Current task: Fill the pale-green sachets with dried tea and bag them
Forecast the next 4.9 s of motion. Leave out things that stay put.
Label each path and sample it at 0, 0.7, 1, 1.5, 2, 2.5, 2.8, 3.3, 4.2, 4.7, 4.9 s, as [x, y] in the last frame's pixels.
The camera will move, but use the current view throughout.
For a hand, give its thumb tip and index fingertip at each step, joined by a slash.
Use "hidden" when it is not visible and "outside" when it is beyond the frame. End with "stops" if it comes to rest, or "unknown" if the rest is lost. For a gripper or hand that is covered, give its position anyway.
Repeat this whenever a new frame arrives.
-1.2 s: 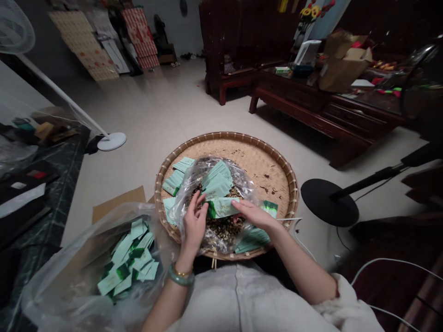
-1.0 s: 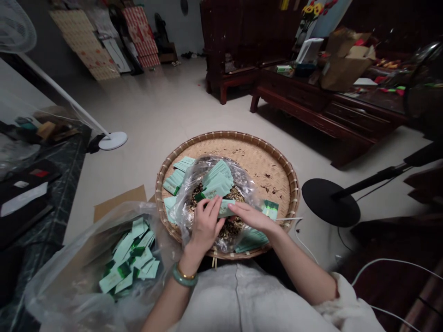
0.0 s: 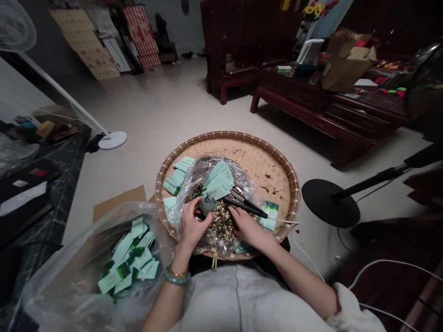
right hand: [237, 230]/[227, 208] [228, 222]/[220, 213] [224, 218]/[222, 210] [228, 204]/[220, 197] [221, 204]/[211, 196] [235, 218]/[228, 220] [229, 224]/[220, 215] [230, 220]/[224, 218] [226, 195]/[219, 192] [220, 205]/[216, 207] [227, 200]/[221, 202]

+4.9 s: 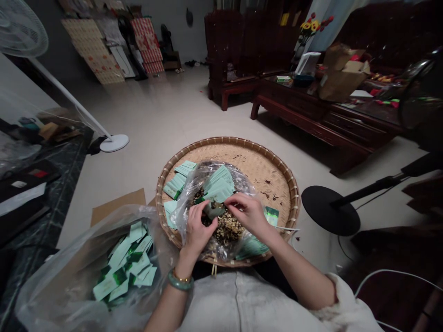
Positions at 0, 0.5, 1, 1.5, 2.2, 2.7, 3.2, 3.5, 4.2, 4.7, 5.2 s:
pale-green sachet: [214, 211] [212, 210] [211, 214] [214, 224] [221, 221] [217, 217] [220, 223] [218, 222] [220, 217] stops
black handheld heat sealer: [248, 210] [248, 210] [248, 210] [248, 210] [248, 210] [240, 208] [235, 209] [230, 208] [233, 201] [234, 201] [238, 200]
left hand: [213, 216]/[210, 202] [213, 217]/[207, 199] [214, 221]/[211, 213] [214, 211]/[214, 213] [230, 228]/[226, 225] [226, 223]/[221, 217] [230, 229]/[225, 221] [227, 229]/[224, 222] [214, 217]/[217, 223] [212, 217]/[211, 225] [212, 217]/[210, 225]
right hand: [229, 205]/[223, 206] [222, 212]/[223, 215] [232, 199]/[232, 199] [221, 207]/[229, 220] [226, 203]/[225, 210] [243, 217]/[242, 203] [236, 216]/[232, 206] [231, 212]/[227, 210] [234, 205]/[231, 202] [235, 206]/[232, 206] [240, 207]/[237, 202]

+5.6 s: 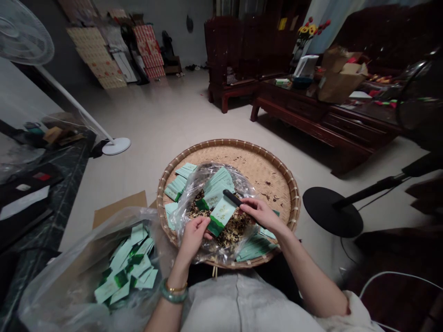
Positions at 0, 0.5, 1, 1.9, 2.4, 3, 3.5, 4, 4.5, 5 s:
pale-green sachet: [221, 216] [164, 240] [129, 306] stops
pale-green sachet: hidden [217, 197] [217, 197] [215, 200] [217, 204] [219, 213] [219, 215] [220, 216] [222, 216] [221, 212]
black handheld heat sealer: [236, 201] [239, 212] [240, 206] hidden hidden [259, 226] stops
left hand: [212, 218]/[210, 225] [181, 212]/[181, 205] [207, 206]/[209, 195] [204, 204]/[205, 203] [210, 206]/[209, 201] [215, 209]/[212, 204] [214, 210]/[213, 206] [215, 211]/[213, 207] stops
right hand: [239, 206]/[236, 203] [240, 219]/[238, 211] [242, 215]/[244, 204] [225, 199]/[223, 194] [228, 198]/[224, 194] [230, 207]/[227, 190] [230, 206]/[226, 192] [233, 205]/[228, 200] [233, 207]/[228, 198] [228, 205]/[231, 207]

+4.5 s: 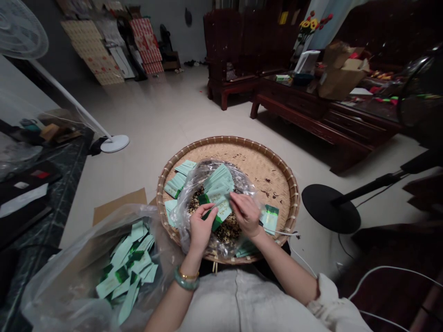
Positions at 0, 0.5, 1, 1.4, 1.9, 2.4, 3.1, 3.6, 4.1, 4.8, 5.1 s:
left hand: [217, 208]/[215, 206] [216, 209]/[215, 206] [210, 204]/[213, 201] [205, 202]/[212, 198] [219, 216]/[224, 198] [215, 214]/[215, 200] [220, 217]/[223, 201] [218, 220]/[222, 208] stops
right hand: [233, 203]/[228, 195] [228, 201]/[231, 203] [225, 211]/[219, 209] [230, 203]/[221, 208] [228, 207]/[220, 211] [238, 204]/[231, 205] [226, 208]/[226, 214] [226, 212]/[217, 210] [228, 212]/[220, 204] [221, 216]/[220, 211] [221, 211]/[229, 220]

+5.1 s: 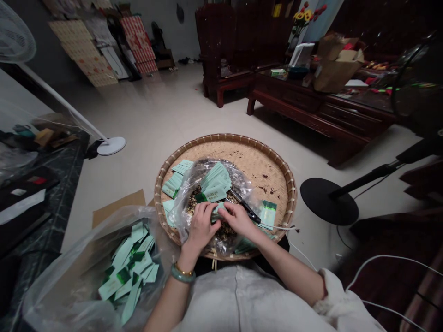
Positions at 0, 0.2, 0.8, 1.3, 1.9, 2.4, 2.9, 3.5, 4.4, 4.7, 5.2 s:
pale-green sachet: [217, 212] [217, 212] [212, 213] [207, 208] [205, 208] [205, 209] [211, 208] [210, 209] [209, 211] [210, 210] [211, 204]
left hand: [216, 218]/[219, 205] [216, 218]/[218, 203] [217, 216]/[215, 204] [214, 214]/[206, 199] [214, 215]/[205, 199] [213, 215]/[205, 199] [215, 214]/[212, 198] [215, 213]/[211, 198] [214, 214]/[210, 195] stops
right hand: [218, 209]/[226, 217] [219, 207]/[223, 213] [222, 209]/[214, 208] [231, 228]/[225, 204] [227, 220]/[221, 212] [227, 211]/[225, 204] [224, 201]/[221, 192] [219, 205]/[209, 198] [219, 209]/[215, 208] [220, 207]/[215, 206] [222, 204]/[221, 206]

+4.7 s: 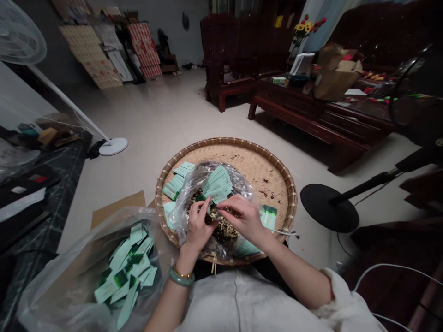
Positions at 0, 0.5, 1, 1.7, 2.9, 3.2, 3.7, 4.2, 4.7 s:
pale-green sachet: [212, 213] [213, 207] [221, 213] [225, 216] [221, 228] [217, 220] [215, 221] [220, 223] [221, 230]
black handheld heat sealer: [246, 212] [246, 212] [246, 212] [246, 212] [246, 212] [246, 212] [235, 205] [238, 208] [231, 211]
left hand: [216, 216]/[211, 196] [217, 217]/[208, 196] [211, 213]/[212, 214] [225, 231]/[220, 231] [224, 216]/[226, 219] [225, 217]/[225, 219] [225, 221]/[223, 215] [227, 223]/[226, 218] [230, 228]/[228, 224]
right hand: [222, 210]/[217, 209] [223, 207]/[223, 209] [229, 205]/[231, 207] [231, 196]/[230, 202] [221, 209]/[224, 213] [233, 198]/[232, 201] [236, 213]/[237, 201] [241, 218]/[235, 202] [232, 218]/[226, 211]

